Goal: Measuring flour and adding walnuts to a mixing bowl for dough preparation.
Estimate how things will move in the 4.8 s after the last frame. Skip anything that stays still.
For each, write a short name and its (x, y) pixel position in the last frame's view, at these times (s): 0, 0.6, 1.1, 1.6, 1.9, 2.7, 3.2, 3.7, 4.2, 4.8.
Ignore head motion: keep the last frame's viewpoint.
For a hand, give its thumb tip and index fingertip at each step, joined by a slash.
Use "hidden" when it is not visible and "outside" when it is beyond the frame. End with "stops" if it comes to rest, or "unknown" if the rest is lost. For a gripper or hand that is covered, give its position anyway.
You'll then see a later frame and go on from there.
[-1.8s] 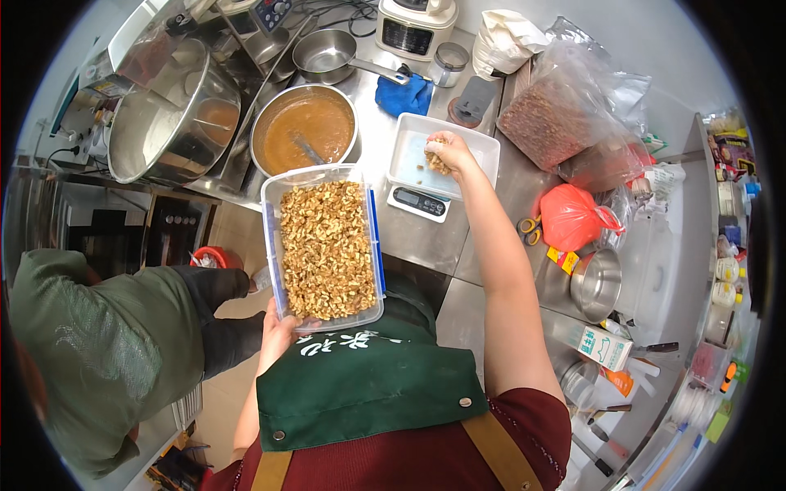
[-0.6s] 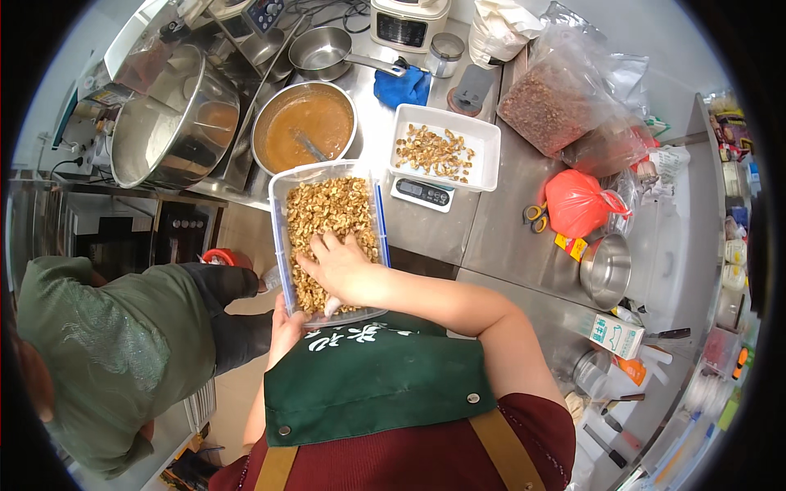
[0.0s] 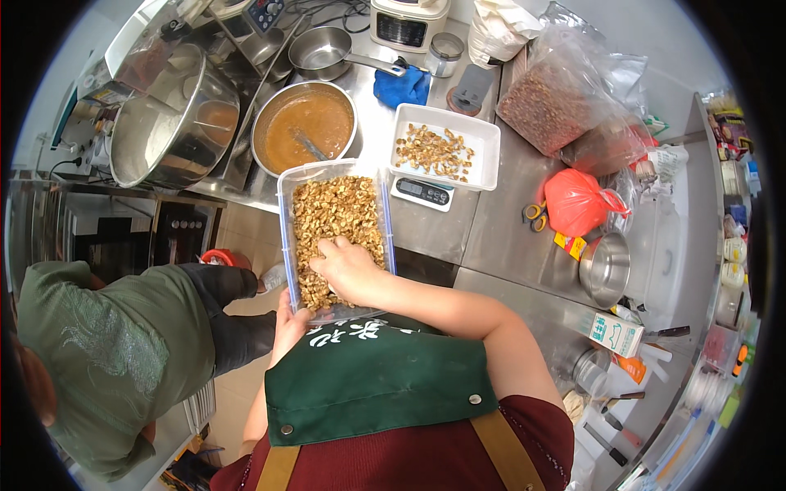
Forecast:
clear plastic box of walnuts: (336, 241) (346, 237) (338, 242) (344, 241) (342, 243) (349, 228) (336, 239) stops
left hand: (312, 313)/(304, 285) (317, 308)/(310, 277) (314, 315)/(304, 284) (316, 313)/(307, 282) (317, 316)/(306, 284) (316, 295)/(309, 267) (309, 308)/(302, 279) stops
right hand: (331, 277)/(321, 267) (402, 164)/(403, 152) (454, 135)/(450, 125) (315, 251)/(312, 223) (319, 299)/(312, 260) (343, 232)/(337, 217) (427, 137)/(431, 128) (453, 137)/(452, 132) (462, 141)/(459, 137) (460, 143)/(457, 133)

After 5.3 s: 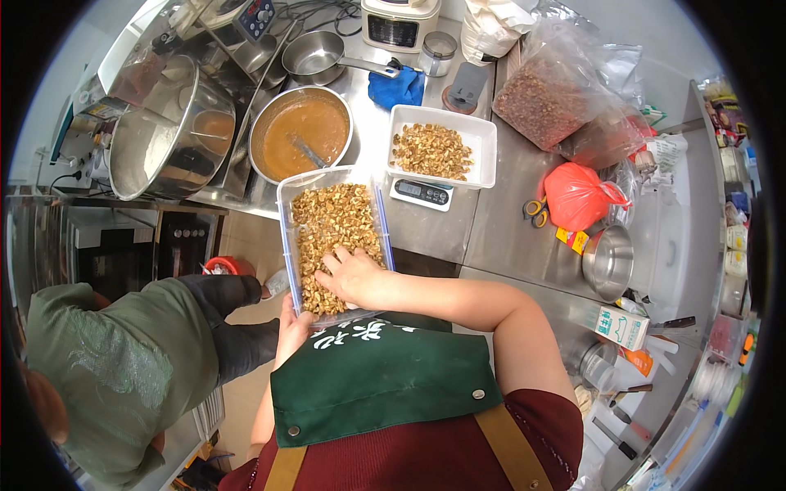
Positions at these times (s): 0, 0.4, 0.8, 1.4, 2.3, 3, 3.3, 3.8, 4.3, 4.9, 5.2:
right hand: (346, 292)/(327, 275) (337, 256)/(335, 250) (390, 172)/(385, 168) (446, 127)/(451, 129) (459, 131)/(455, 134) (373, 186)/(363, 180) (343, 261)/(330, 239) (392, 210)/(387, 204) (441, 156)/(437, 140) (444, 143)/(441, 136) (341, 262)/(331, 251)

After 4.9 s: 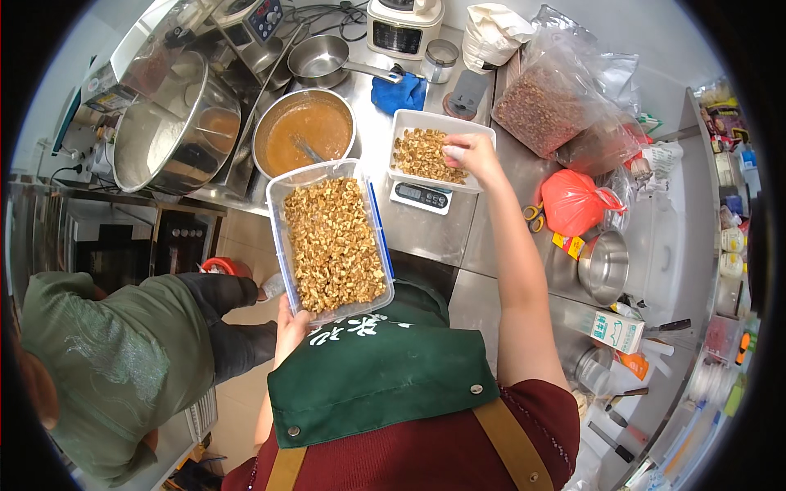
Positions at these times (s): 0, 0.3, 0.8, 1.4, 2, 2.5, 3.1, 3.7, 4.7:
clear plastic box of walnuts: (332, 243) (336, 242) (337, 242) (336, 244) (335, 245) (336, 244) (334, 245) (336, 245) (467, 306)
left hand: (309, 315)/(298, 286) (313, 315)/(304, 284) (314, 316)/(304, 285) (313, 317)/(302, 287) (315, 317)/(305, 289) (316, 316)/(306, 287) (315, 317)/(304, 288) (315, 315)/(306, 286) (397, 283)/(418, 262)
right hand: (444, 149)/(441, 142) (342, 262)/(332, 251) (424, 162)/(418, 158) (440, 162)/(444, 158) (462, 151)/(459, 144) (466, 158)/(461, 155) (453, 154)/(450, 152) (471, 174)/(469, 158) (415, 365)/(456, 366)

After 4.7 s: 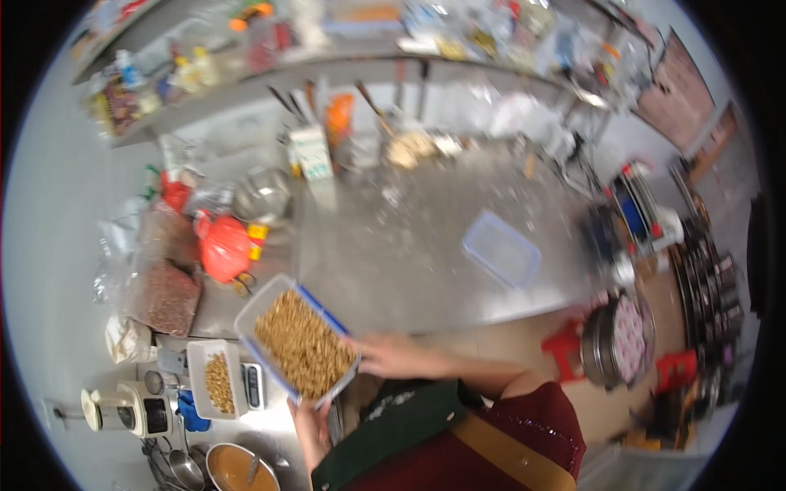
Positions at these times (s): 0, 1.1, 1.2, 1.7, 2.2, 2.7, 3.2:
clear plastic box of walnuts: (300, 342) (392, 255) (392, 255) (392, 255) (390, 260) (382, 268) (386, 265)
translucent blue-rimmed lid: (501, 250) (510, 196) (504, 197) (418, 254) (391, 253) stops
left hand: (311, 399)/(293, 384) (343, 302)/(329, 302) (362, 291)/(353, 287) (387, 278)/(377, 274) (371, 280)/(357, 276) (363, 279)/(360, 283) (365, 278)/(351, 280)
right hand: (364, 368)/(345, 337) (495, 240)/(502, 239) (490, 236)/(495, 237) (439, 268)/(442, 277) (417, 262)/(425, 258) (408, 251)/(408, 261) (404, 253)/(412, 249)

